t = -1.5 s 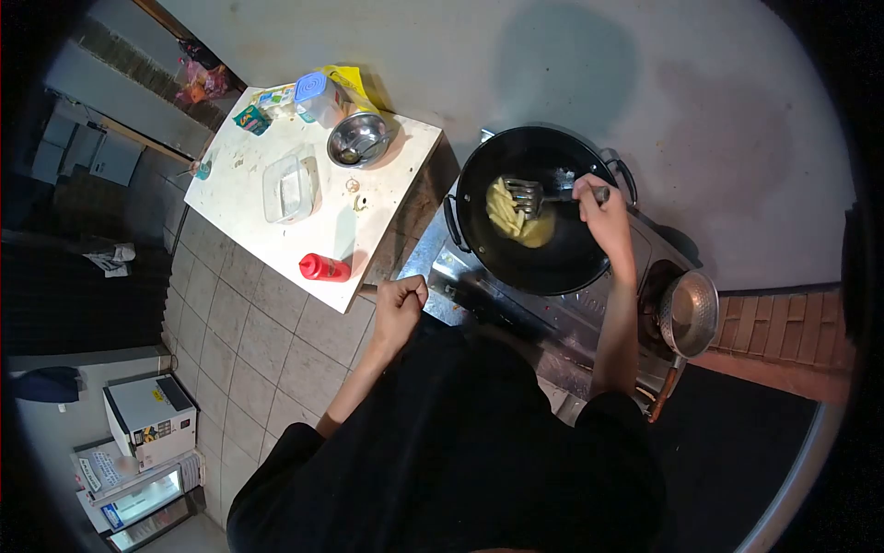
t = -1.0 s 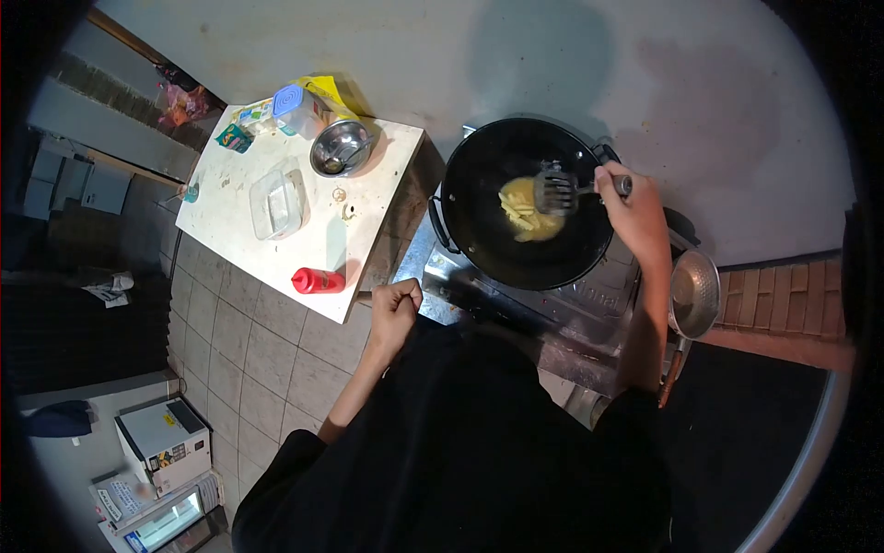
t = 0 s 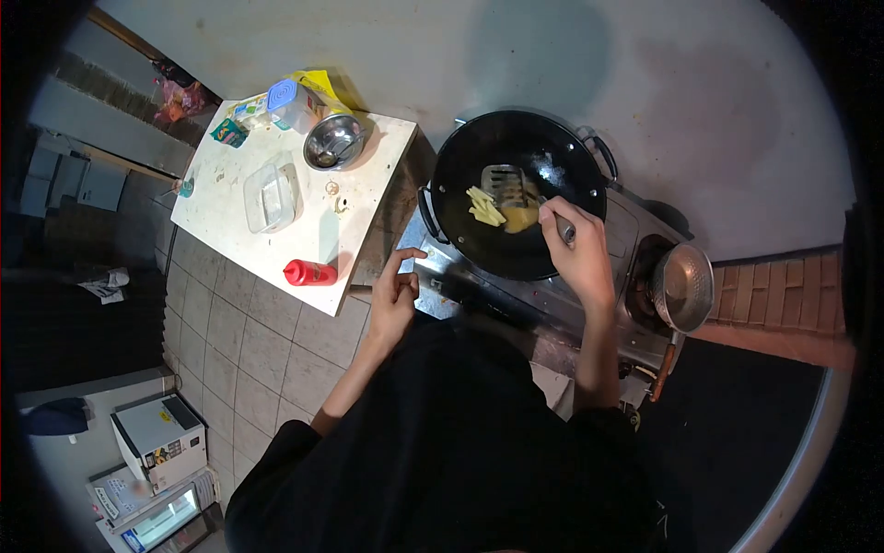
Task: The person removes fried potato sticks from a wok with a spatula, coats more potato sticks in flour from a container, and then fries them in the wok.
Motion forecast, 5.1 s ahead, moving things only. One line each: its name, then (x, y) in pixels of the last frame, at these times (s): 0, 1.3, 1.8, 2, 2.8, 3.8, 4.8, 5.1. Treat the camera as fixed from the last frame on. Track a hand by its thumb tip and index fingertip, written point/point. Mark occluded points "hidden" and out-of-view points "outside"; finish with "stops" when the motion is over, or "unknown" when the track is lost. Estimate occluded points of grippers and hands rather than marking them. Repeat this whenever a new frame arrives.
slotted metal spatula: (533, 202) (534, 185) (572, 197) (540, 193) (594, 192) (578, 181) (530, 181) (577, 178)
bunch of potato sticks: (486, 207) (487, 202) (508, 204) (487, 200) (511, 205) (511, 205) (491, 208) (499, 204)
left hand: (404, 293)/(421, 255) (404, 293)/(425, 256) (402, 296)/(421, 261) (400, 295)/(420, 258) (401, 298)/(421, 272) (412, 296)/(434, 273) (421, 288)/(442, 267) (414, 292)/(435, 272)
right hand: (547, 211)/(549, 210) (553, 185)/(553, 192) (596, 168)/(599, 187) (570, 179)/(567, 196) (611, 166)/(614, 185) (594, 173)/(595, 178) (546, 177)/(546, 180) (592, 159)/(596, 168)

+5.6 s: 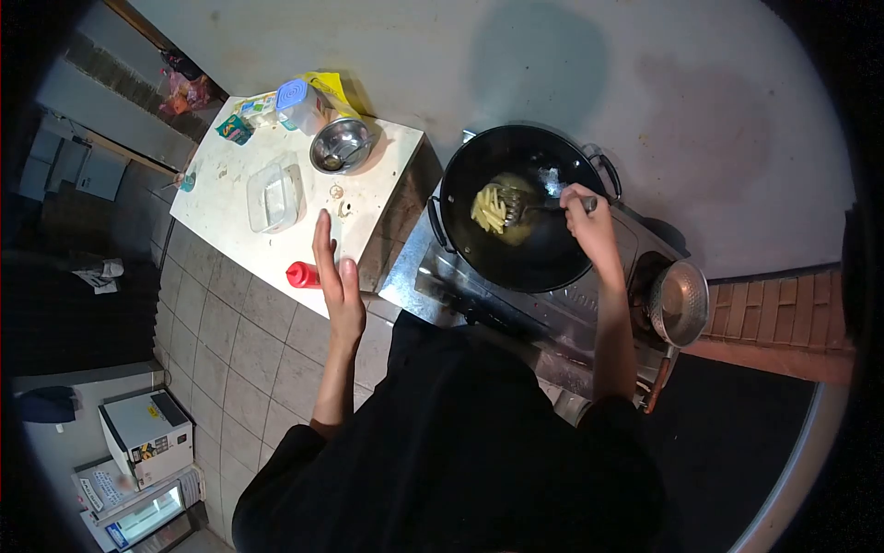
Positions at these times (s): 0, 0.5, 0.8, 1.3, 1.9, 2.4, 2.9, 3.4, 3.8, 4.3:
slotted metal spatula: (537, 206) (553, 203) (604, 201) (552, 202) (592, 205) (554, 222) (539, 232) (554, 221) (582, 217) (555, 225)
bunch of potato sticks: (489, 209) (507, 219) (516, 216) (513, 215) (516, 217) (507, 218) (497, 211) (505, 213) (508, 214) (515, 217)
left hand: (350, 256)/(328, 216) (309, 288)/(305, 220) (295, 291)/(314, 217) (304, 285)/(326, 217) (318, 268)/(369, 236) (368, 278)/(375, 254) (377, 277)/(389, 265) stops
right hand: (568, 194)/(565, 210) (575, 204)/(575, 208) (618, 183)/(620, 195) (576, 186)/(574, 195) (606, 191)/(608, 203) (577, 211)/(579, 226) (552, 243)/(553, 249) (568, 238)/(569, 244) (584, 238)/(586, 242) (570, 240)/(571, 244)

